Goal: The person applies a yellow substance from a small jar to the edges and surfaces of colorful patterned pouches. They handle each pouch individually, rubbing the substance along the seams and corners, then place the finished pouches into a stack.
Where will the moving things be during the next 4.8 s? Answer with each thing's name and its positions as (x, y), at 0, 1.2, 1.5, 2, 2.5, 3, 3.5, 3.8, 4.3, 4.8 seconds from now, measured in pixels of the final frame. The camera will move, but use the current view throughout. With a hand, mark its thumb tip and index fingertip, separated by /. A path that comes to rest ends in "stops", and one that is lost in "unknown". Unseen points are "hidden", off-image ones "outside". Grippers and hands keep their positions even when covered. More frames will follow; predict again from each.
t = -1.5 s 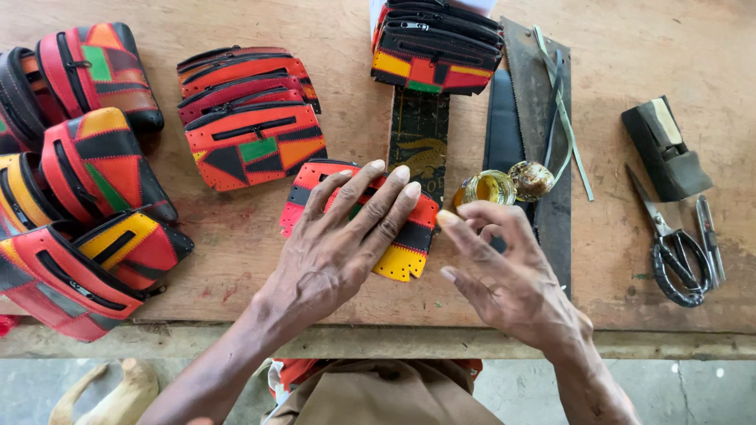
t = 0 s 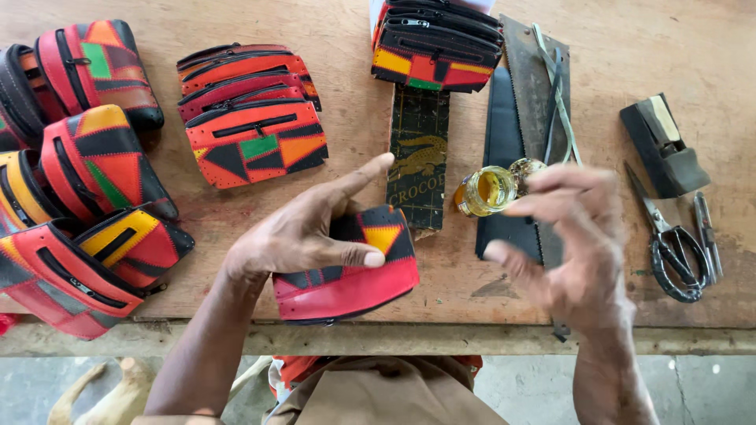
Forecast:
red patchwork leather zip pouch: (345, 267) (339, 277) (336, 272) (331, 265) (333, 268) (334, 268) (380, 268) (374, 278) (381, 268) (385, 259)
left hand: (384, 264)/(389, 158) (382, 279)/(401, 169) (377, 270)/(399, 158) (371, 260)/(386, 152) (373, 266)/(387, 157) (372, 266)/(387, 158) (395, 268)/(374, 148) (384, 238)/(405, 250) (379, 250)/(392, 233) (393, 249)/(395, 226)
right hand: (482, 254)/(503, 210) (431, 302)/(418, 265) (434, 292)/(419, 272) (444, 292)/(415, 289) (444, 265)/(417, 255) (437, 269)/(417, 253) (427, 288)/(448, 200) (428, 279)/(459, 176) (492, 258)/(517, 210) (423, 281)/(433, 221)

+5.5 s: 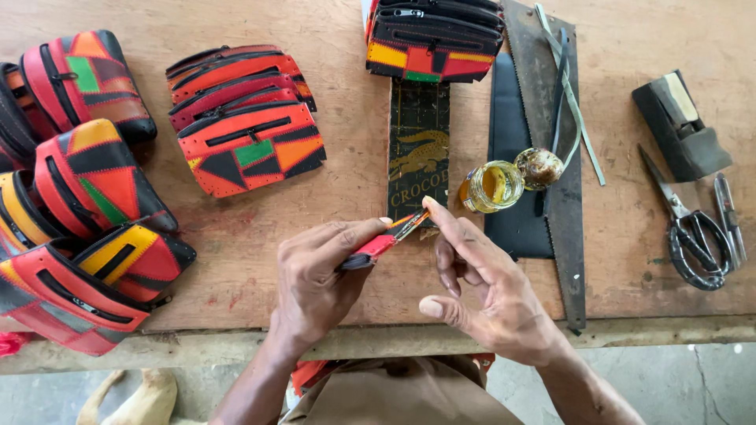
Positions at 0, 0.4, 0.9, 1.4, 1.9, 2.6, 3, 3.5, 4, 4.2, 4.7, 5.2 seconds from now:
red patchwork leather zip pouch: (380, 242) (390, 243) (387, 262) (386, 269) (392, 267) (386, 275) (379, 276) (379, 280) (377, 274) (376, 276) (378, 285) (366, 260)
left hand: (375, 252)/(380, 222) (374, 252)/(376, 219) (381, 257)/(356, 208) (383, 265)/(388, 232) (386, 259)/(395, 228) (381, 260)/(379, 216) (374, 259)/(391, 230) (381, 265)/(395, 219) (378, 260)/(389, 216) (378, 257)/(387, 212) (379, 266)/(390, 218) (366, 245)/(376, 207)
right hand: (421, 311)/(432, 205) (517, 299)/(438, 207) (506, 241)/(508, 191) (514, 241)/(518, 195) (471, 309)/(488, 209) (429, 306)/(438, 204) (429, 316)/(437, 237) (428, 293)/(431, 224) (436, 279)/(420, 238) (438, 280)/(423, 261) (431, 271)/(445, 197) (488, 264)/(490, 213)

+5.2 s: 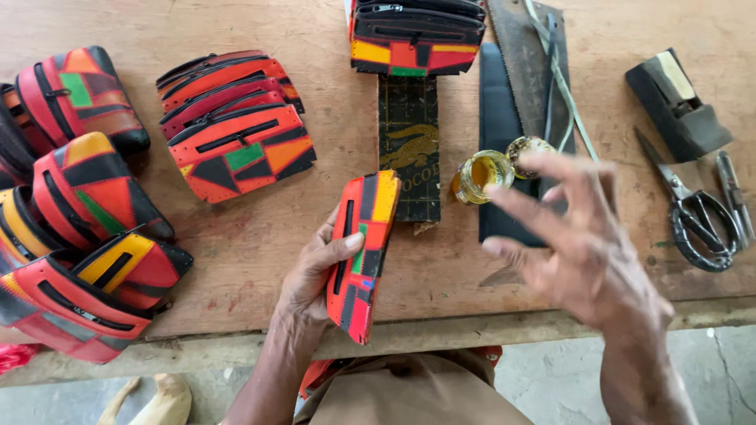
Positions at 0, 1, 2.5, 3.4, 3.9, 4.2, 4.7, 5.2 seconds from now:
red patchwork leather zip pouch: (361, 254) (371, 229) (365, 222) (380, 243) (376, 262) (373, 261) (373, 257) (370, 246)
left hand: (360, 239)/(371, 201) (371, 253)/(378, 219) (367, 242)/(376, 206) (371, 266)/(384, 218) (371, 286)/(382, 212) (371, 286)/(380, 211) (373, 284)/(380, 209) (373, 274)/(375, 197)
right hand: (485, 254)/(484, 203) (603, 245)/(684, 176) (426, 291)/(406, 258) (439, 297)/(393, 304) (457, 244)/(447, 206) (474, 236)/(441, 222) (472, 239)/(441, 214) (452, 277)/(419, 261)

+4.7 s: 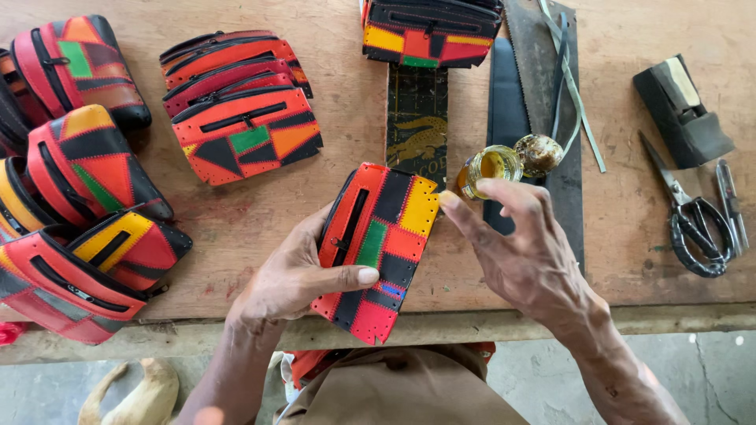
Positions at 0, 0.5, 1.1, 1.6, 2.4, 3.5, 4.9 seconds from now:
red patchwork leather zip pouch: (376, 251) (373, 240) (368, 223) (361, 209) (341, 239) (365, 273) (355, 231)
left hand: (376, 278)/(383, 203) (376, 268)/(379, 190) (373, 248)/(370, 173) (368, 234)/(359, 160) (332, 257)/(333, 229) (367, 319)/(367, 275) (366, 272)/(360, 232)
right hand: (474, 237)/(446, 210) (453, 275)/(422, 257) (440, 295)/(408, 271) (471, 305)/(403, 289) (488, 223)/(495, 182) (439, 324)/(447, 203) (428, 307)/(419, 246)

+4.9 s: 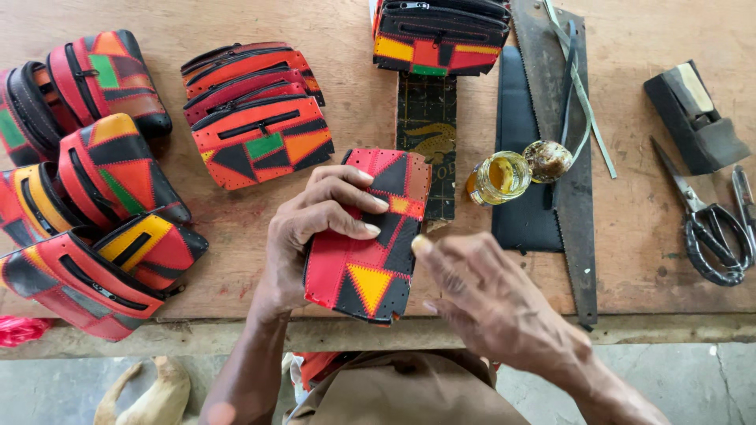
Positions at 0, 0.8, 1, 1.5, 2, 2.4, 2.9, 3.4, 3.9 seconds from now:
red patchwork leather zip pouch: (366, 235) (359, 220) (360, 220) (299, 171) (346, 198) (364, 199) (370, 204) (371, 201) (369, 196)
left hand: (377, 275)/(371, 236) (368, 258)/(363, 223) (372, 257)/(364, 224) (285, 190)/(304, 163) (347, 222)/(351, 192) (369, 217)/(378, 190) (378, 222)/(388, 193) (375, 216)/(382, 187) (372, 209)/(379, 187)
right hand: (437, 311)/(429, 250) (446, 320)/(410, 288) (441, 289)/(424, 255) (514, 238)/(519, 191) (531, 228)/(531, 174) (575, 228)/(633, 166) (430, 313)/(442, 189) (421, 280)/(433, 218) (434, 255)/(414, 226)

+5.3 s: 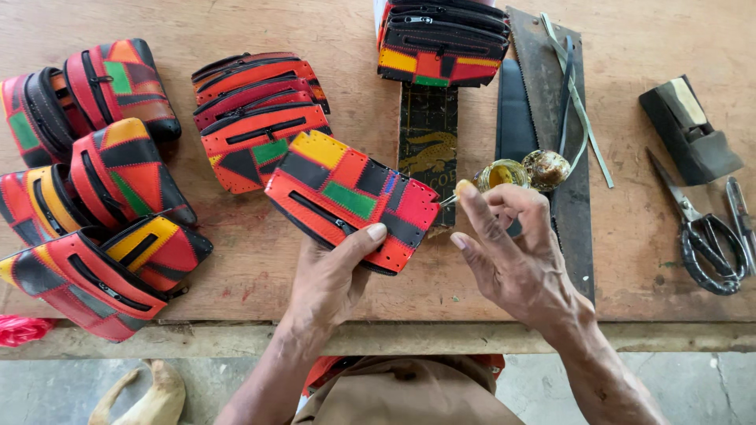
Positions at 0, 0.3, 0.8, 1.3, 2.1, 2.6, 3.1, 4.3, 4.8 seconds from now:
red patchwork leather zip pouch: (352, 201) (350, 198) (345, 194) (344, 193) (342, 191) (338, 186) (317, 242) (299, 264) (292, 253)
left hand: (375, 231)/(362, 195) (377, 234)/(360, 198) (376, 231)/(360, 199) (374, 227)/(357, 196) (373, 222)/(352, 192) (360, 216)/(351, 190) (312, 212)/(345, 195) (322, 205)/(322, 237) (311, 199)/(316, 226)
right hand: (453, 243)/(456, 197) (458, 243)/(452, 207) (451, 256)/(426, 228) (452, 255)/(433, 223) (444, 275)/(411, 254) (497, 233)/(496, 199) (521, 221)/(543, 195) (413, 327)/(404, 248) (405, 325)/(389, 275)

